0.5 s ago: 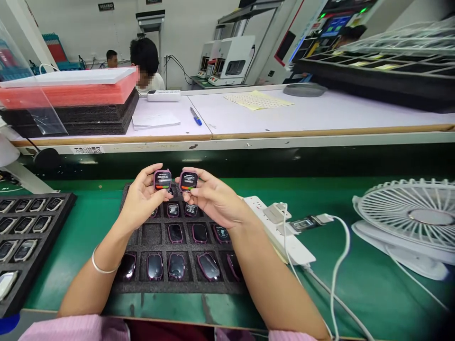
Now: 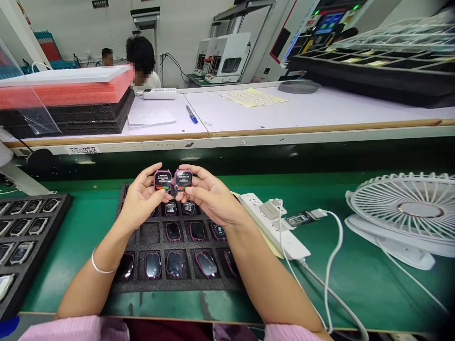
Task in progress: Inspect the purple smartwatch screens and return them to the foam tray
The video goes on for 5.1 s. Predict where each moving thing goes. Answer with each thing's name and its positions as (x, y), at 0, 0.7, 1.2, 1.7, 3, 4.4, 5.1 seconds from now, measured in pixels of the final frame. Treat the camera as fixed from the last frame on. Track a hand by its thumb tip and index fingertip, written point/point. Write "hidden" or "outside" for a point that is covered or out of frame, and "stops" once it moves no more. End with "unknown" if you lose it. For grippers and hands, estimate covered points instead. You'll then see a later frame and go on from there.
purple smartwatch: (163, 180) (167, 184) (167, 187) (163, 181) (158, 116) (165, 190) (164, 190)
purple smartwatch: (183, 179) (186, 181) (187, 183) (183, 181) (190, 117) (182, 188) (181, 188)
left hand: (170, 191)/(161, 164) (168, 191)/(166, 171) (168, 190)/(167, 173) (164, 186)/(164, 164) (176, 138)/(162, 97) (168, 192)/(165, 180) (168, 192)/(164, 179)
right hand: (183, 191)/(179, 169) (181, 190)/(180, 173) (179, 191)/(180, 174) (187, 170)/(178, 165) (185, 139)/(180, 102) (178, 191)/(175, 178) (181, 197)/(175, 178)

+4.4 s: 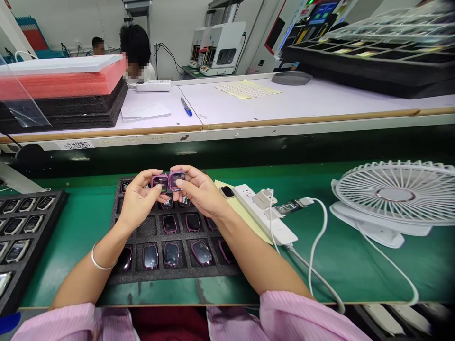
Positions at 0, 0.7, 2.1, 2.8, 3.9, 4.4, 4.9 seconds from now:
purple smartwatch: (160, 183) (160, 183) (95, 208) (118, 231) (122, 233) (122, 233) hidden
purple smartwatch: (177, 180) (176, 180) (189, 202) (147, 227) hidden (147, 226) (147, 226)
purple smartwatch: (169, 224) (169, 224) (169, 224) hidden (171, 226) (159, 194) (148, 181)
purple smartwatch: (192, 222) (192, 222) (192, 222) hidden (190, 224) (186, 201) (163, 189)
left hand: (164, 185)/(161, 174) (164, 186)/(159, 173) (98, 208)/(98, 192) (125, 236)/(126, 216) (172, 232)/(169, 220) (165, 192)/(158, 184) (157, 185)/(155, 171)
right hand: (174, 184)/(171, 171) (177, 190)/(171, 171) (183, 206)/(173, 197) (149, 239)/(142, 220) (190, 222)/(195, 218) (180, 201)/(178, 196) (168, 191)/(161, 178)

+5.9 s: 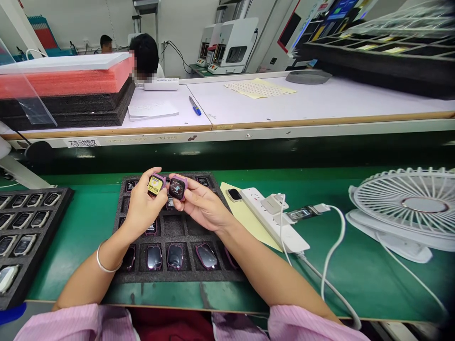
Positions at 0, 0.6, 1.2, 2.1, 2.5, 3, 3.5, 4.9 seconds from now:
purple smartwatch: (156, 185) (155, 184) (157, 185) (157, 184) (156, 185) (159, 180) (164, 182) (166, 186)
left hand: (166, 189)/(161, 170) (167, 189)/(161, 169) (167, 190)/(162, 172) (168, 191)/(163, 170) (169, 190)/(162, 170) (169, 185)/(158, 167) (163, 178)/(161, 167) (170, 190)/(165, 177)
right hand: (183, 191)/(170, 177) (183, 191)/(171, 175) (186, 192)/(172, 178) (188, 192)/(173, 179) (187, 192)/(173, 178) (184, 182)/(175, 173) (182, 185)/(178, 170) (180, 193)/(179, 177)

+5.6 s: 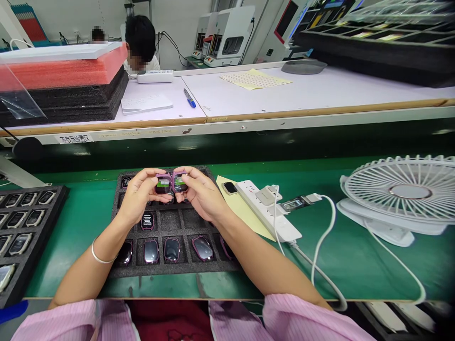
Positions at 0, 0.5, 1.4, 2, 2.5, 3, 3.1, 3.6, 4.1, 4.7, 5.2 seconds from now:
purple smartwatch: (164, 184) (164, 184) (162, 182) (194, 312) (193, 309) (79, 222) (108, 209) (163, 215) (166, 218) (166, 221) (167, 223)
purple smartwatch: (181, 183) (181, 182) (179, 180) (182, 183) (188, 213) (225, 255) (237, 270) (212, 215) (215, 220) (218, 225) (220, 229)
right hand: (179, 176)/(174, 173) (175, 185)/(175, 174) (175, 189)/(174, 173) (178, 195)/(175, 169) (182, 232)/(178, 194) unknown

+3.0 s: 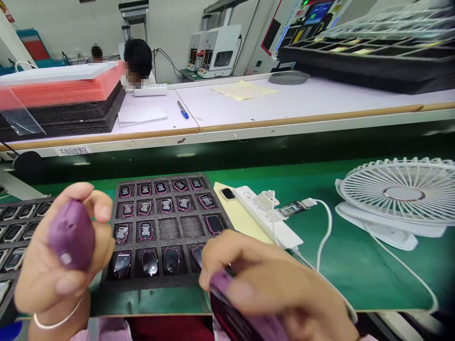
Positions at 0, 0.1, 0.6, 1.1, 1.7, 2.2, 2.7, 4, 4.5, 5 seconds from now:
purple smartwatch: (73, 235) (102, 221) (157, 225) (160, 227) (160, 231) (162, 233) (161, 234) (161, 243) (112, 288) (156, 246)
purple smartwatch: (217, 264) (228, 279) (205, 224) (208, 229) (211, 234) (213, 238) (213, 242) (222, 255) (208, 228) (189, 224)
left hand: (90, 263)/(86, 189) (113, 253)/(117, 187) (168, 252)/(172, 201) (170, 257)/(175, 206) (172, 260)/(176, 209) (173, 264)/(175, 210) (173, 264)/(175, 210) (168, 292)/(173, 220) outside/(134, 257) (168, 271)/(160, 231)

